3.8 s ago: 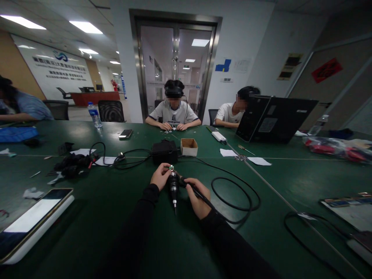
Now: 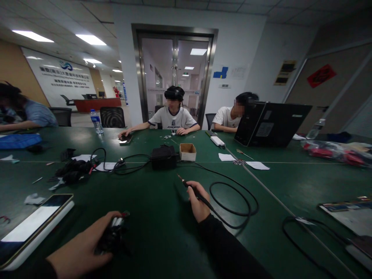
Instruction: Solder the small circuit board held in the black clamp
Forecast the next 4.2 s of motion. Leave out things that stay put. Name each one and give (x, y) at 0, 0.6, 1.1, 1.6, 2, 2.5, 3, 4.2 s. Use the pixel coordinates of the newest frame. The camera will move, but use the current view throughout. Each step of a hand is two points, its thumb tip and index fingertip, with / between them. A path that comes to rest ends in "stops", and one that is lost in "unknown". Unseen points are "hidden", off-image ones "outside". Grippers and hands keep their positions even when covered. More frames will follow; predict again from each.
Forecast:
black cylindrical tool with small circuit board: hidden (168, 201) (173, 195) stops

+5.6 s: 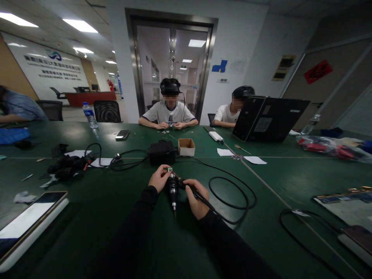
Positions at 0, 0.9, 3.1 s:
left hand: (169, 173)/(170, 169) (169, 173)/(171, 171) (257, 250)/(287, 232)

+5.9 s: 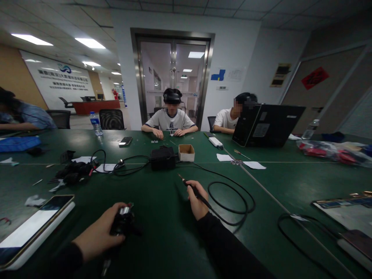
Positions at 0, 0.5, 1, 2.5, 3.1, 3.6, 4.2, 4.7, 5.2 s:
right hand: (189, 186)/(186, 184) (190, 184)/(187, 180) (190, 188)/(186, 181) (183, 192)/(179, 187) stops

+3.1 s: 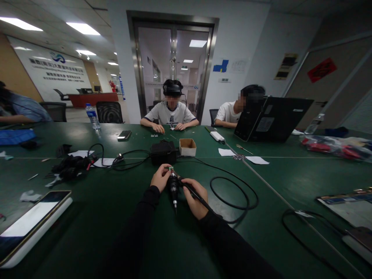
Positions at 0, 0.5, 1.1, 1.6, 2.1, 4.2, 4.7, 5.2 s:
black cylindrical tool with small circuit board: (174, 187) (174, 187) (174, 187) (174, 187) (174, 186) hidden hidden (93, 236)

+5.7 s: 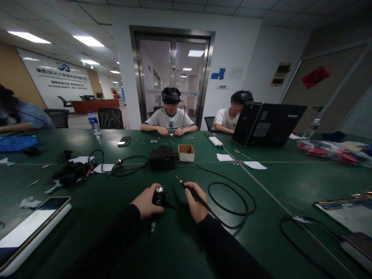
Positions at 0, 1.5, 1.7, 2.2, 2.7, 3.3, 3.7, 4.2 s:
black cylindrical tool with small circuit board: (158, 203) (172, 195) stops
left hand: (162, 209)/(162, 189) (169, 178)/(169, 174) stops

